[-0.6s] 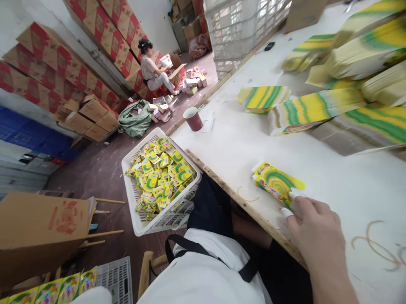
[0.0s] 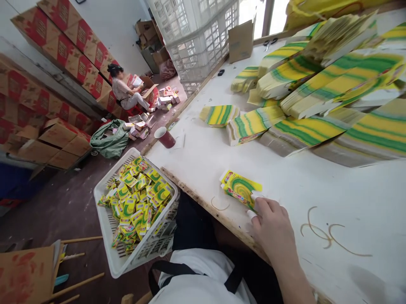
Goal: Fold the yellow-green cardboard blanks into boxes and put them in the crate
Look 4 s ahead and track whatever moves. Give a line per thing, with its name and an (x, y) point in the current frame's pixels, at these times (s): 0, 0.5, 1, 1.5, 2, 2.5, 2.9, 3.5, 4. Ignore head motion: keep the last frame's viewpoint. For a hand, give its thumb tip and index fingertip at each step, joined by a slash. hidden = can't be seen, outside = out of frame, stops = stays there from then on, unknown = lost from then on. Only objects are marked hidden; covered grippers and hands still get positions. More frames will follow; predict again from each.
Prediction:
yellow-green cardboard box blank: (242, 187) (242, 187) (242, 187) (239, 185) (199, 200) (200, 197) (207, 203) (211, 230) (206, 228)
right hand: (259, 211)/(253, 200) (256, 210)/(250, 198) (255, 207)/(247, 195) (256, 207)/(248, 188) (211, 225)/(214, 203) (202, 218)/(209, 212) (240, 215)/(226, 213) (212, 220)/(209, 199) (209, 234)/(197, 217)

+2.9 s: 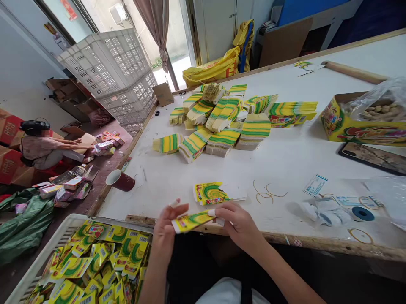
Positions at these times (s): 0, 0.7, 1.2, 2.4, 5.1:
yellow-green cardboard box blank: (193, 221) (208, 248) (203, 253) hidden hidden
yellow-green cardboard box blank: (214, 193) (214, 193) (214, 193) (198, 192) hidden
left hand: (175, 224)/(179, 204) (222, 257)/(207, 223) (211, 262)/(202, 236) (165, 240)/(159, 227) unknown
right hand: (222, 216)/(212, 220) (204, 233)/(194, 218) (208, 254)/(190, 244) (214, 194)/(203, 186) unknown

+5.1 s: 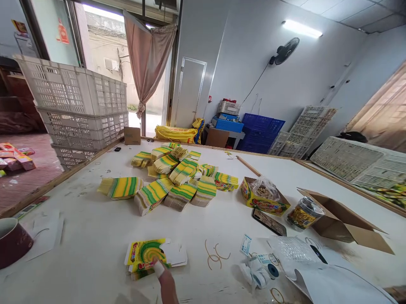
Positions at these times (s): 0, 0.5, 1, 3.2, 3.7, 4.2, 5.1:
yellow-green cardboard box blank: (151, 253) (151, 253) (151, 253) outside outside outside outside

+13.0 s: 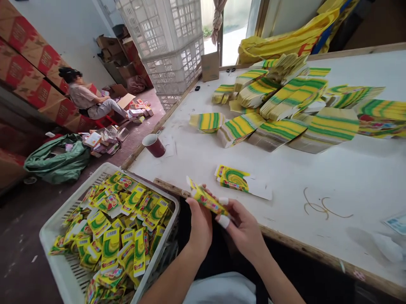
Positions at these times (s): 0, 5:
yellow-green cardboard box blank: (237, 179) (227, 241)
left hand: (191, 197)/(208, 190) (241, 270)/(227, 215)

